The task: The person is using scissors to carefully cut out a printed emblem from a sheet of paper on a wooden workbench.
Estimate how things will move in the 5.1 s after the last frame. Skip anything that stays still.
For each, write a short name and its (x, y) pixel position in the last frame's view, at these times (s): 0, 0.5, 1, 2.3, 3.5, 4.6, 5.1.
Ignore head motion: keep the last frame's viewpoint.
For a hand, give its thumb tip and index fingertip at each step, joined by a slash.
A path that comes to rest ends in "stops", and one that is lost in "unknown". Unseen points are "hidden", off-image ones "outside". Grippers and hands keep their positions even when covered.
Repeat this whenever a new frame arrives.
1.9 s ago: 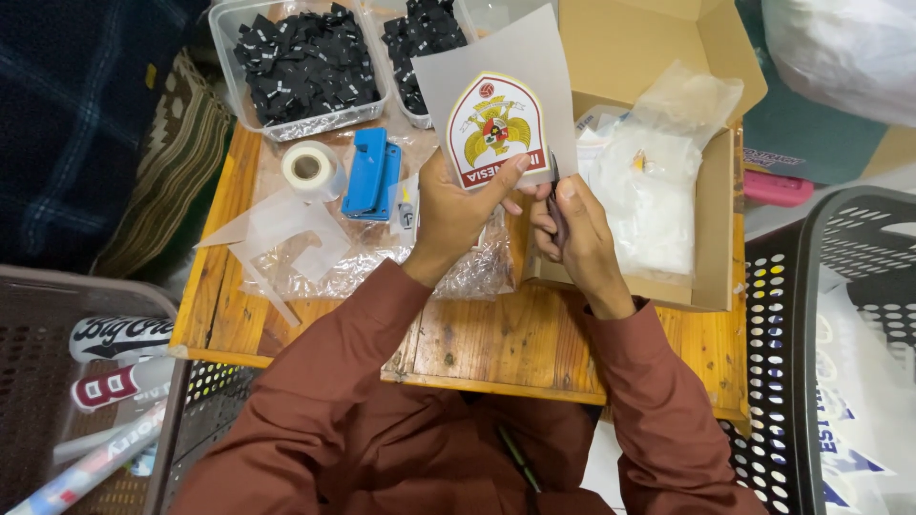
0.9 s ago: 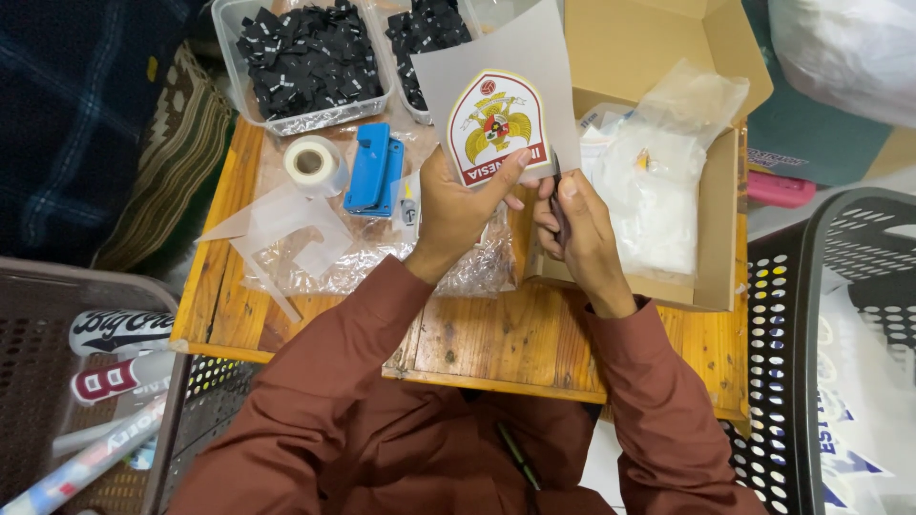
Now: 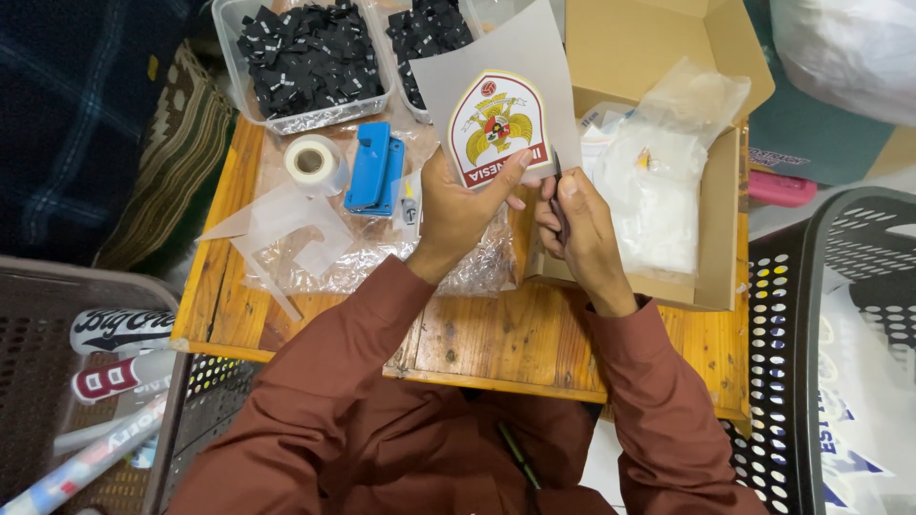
translucent sheet with Indonesia emblem: (495, 117) (495, 117) (502, 123) (509, 130) (511, 133) (499, 124) (517, 139)
left hand: (530, 162)/(512, 132) (532, 163)/(512, 131) (537, 165)/(518, 142) (542, 172)/(527, 154) (542, 175)/(524, 158) (529, 146)/(519, 155) (539, 165)/(527, 162)

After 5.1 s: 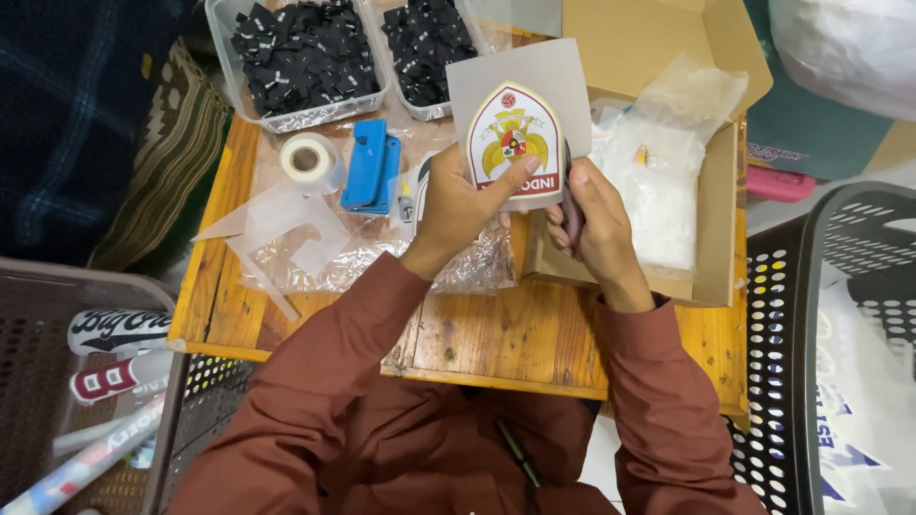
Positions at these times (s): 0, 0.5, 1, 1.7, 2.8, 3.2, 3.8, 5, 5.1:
translucent sheet with Indonesia emblem: (514, 136) (511, 135) (511, 135) (515, 137) (516, 138) (514, 139) (522, 147) (527, 153) (528, 154)
small maroon-handled scissors: (568, 199) (569, 198) (566, 193) (570, 194) (571, 191) (571, 189) (575, 188) stops
left hand: (536, 162)/(524, 159) (533, 157)/(522, 149) (532, 154)/(527, 155) (536, 168)/(521, 156) (537, 168)/(525, 157) (538, 170)/(528, 157) (543, 176)/(531, 164) (548, 185)/(536, 165) (547, 185)/(537, 165)

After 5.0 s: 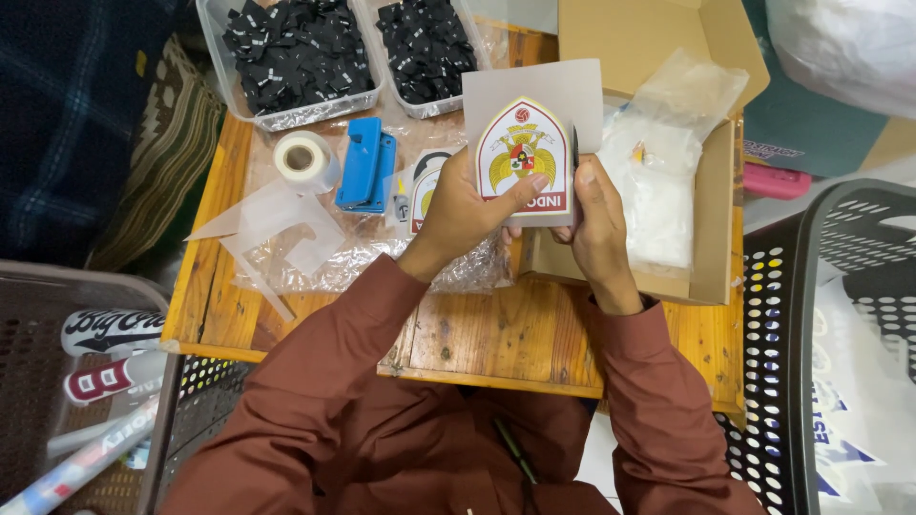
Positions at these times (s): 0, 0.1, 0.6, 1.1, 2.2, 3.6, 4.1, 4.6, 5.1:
translucent sheet with Indonesia emblem: (524, 150) (525, 150) (524, 151) (526, 155) (525, 157) (521, 161) (523, 165) stops
left hand: (545, 182)/(533, 162) (544, 182)/(534, 162) (544, 183)/(533, 162) (543, 182)/(534, 159) (532, 164)/(533, 159) (527, 155)/(521, 170) (528, 163)/(523, 177) stops

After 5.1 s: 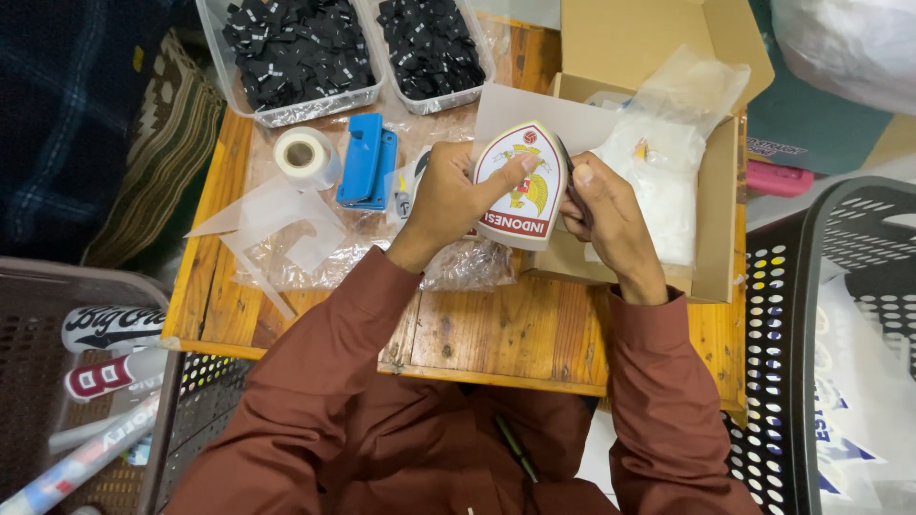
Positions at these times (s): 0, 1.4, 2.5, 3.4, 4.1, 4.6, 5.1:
translucent sheet with Indonesia emblem: (527, 169) (529, 179) (530, 183) (527, 185) (528, 186) (529, 191) (530, 194)
left hand: (531, 165)/(526, 180) (537, 176)/(529, 189) (540, 182)/(530, 197) (541, 179)/(533, 194) (542, 179)/(533, 192) (542, 184)/(535, 195) (542, 187)/(532, 200)

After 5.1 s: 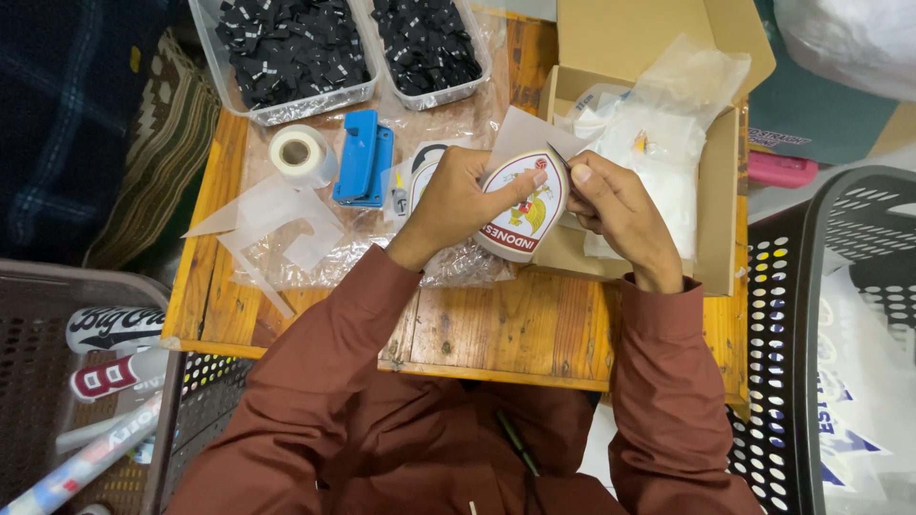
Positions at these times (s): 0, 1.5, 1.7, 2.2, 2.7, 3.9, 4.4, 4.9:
translucent sheet with Indonesia emblem: (527, 189) (524, 197) (524, 198) (529, 231) (560, 163) (476, 103) (467, 105) (491, 111)
small maroon-handled scissors: (571, 177) (570, 177) (574, 181) (633, 159) (661, 137) (573, 170) (546, 189) (552, 180)
left hand: (539, 181)/(530, 195) (539, 190)/(529, 201) (538, 188)/(530, 199) (543, 231)/(529, 238) (505, 145)/(527, 115) (511, 130)/(501, 127) (503, 124)/(489, 119) (518, 136)/(508, 131)
right hand: (577, 169)/(554, 194) (575, 172)/(557, 198) (577, 182)/(563, 203) (595, 160)/(596, 144) (617, 133)/(625, 132) (584, 163)/(550, 158) (555, 169)/(519, 172) (566, 162)/(532, 167)

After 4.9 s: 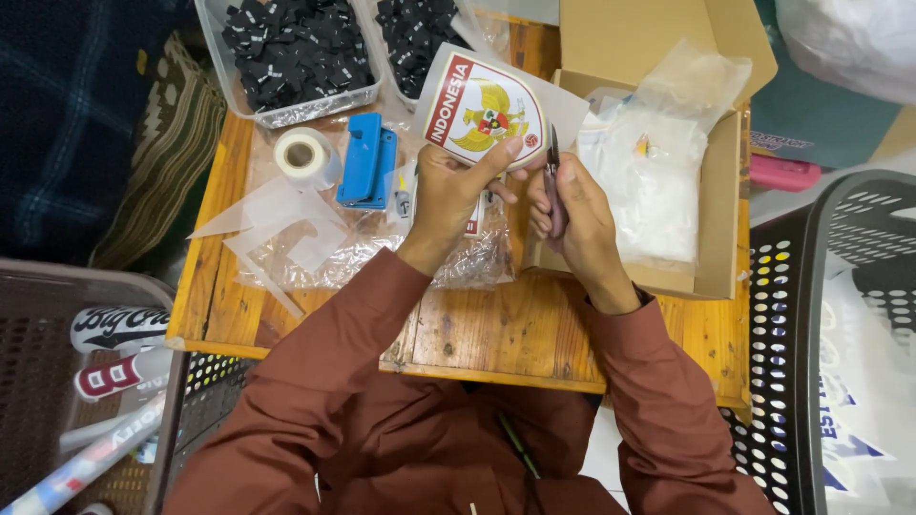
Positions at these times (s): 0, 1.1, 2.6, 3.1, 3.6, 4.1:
translucent sheet with Indonesia emblem: (494, 114) (503, 131) (507, 135) (509, 135) (509, 134) (513, 142)
left hand: (521, 140)/(510, 135) (530, 159)/(513, 151) (532, 166)/(522, 155) (533, 163)/(521, 155) (537, 160)/(525, 157) (543, 162)/(528, 166)
right hand: (568, 166)/(534, 171) (575, 157)/(544, 181) (577, 160)/(552, 185) stops

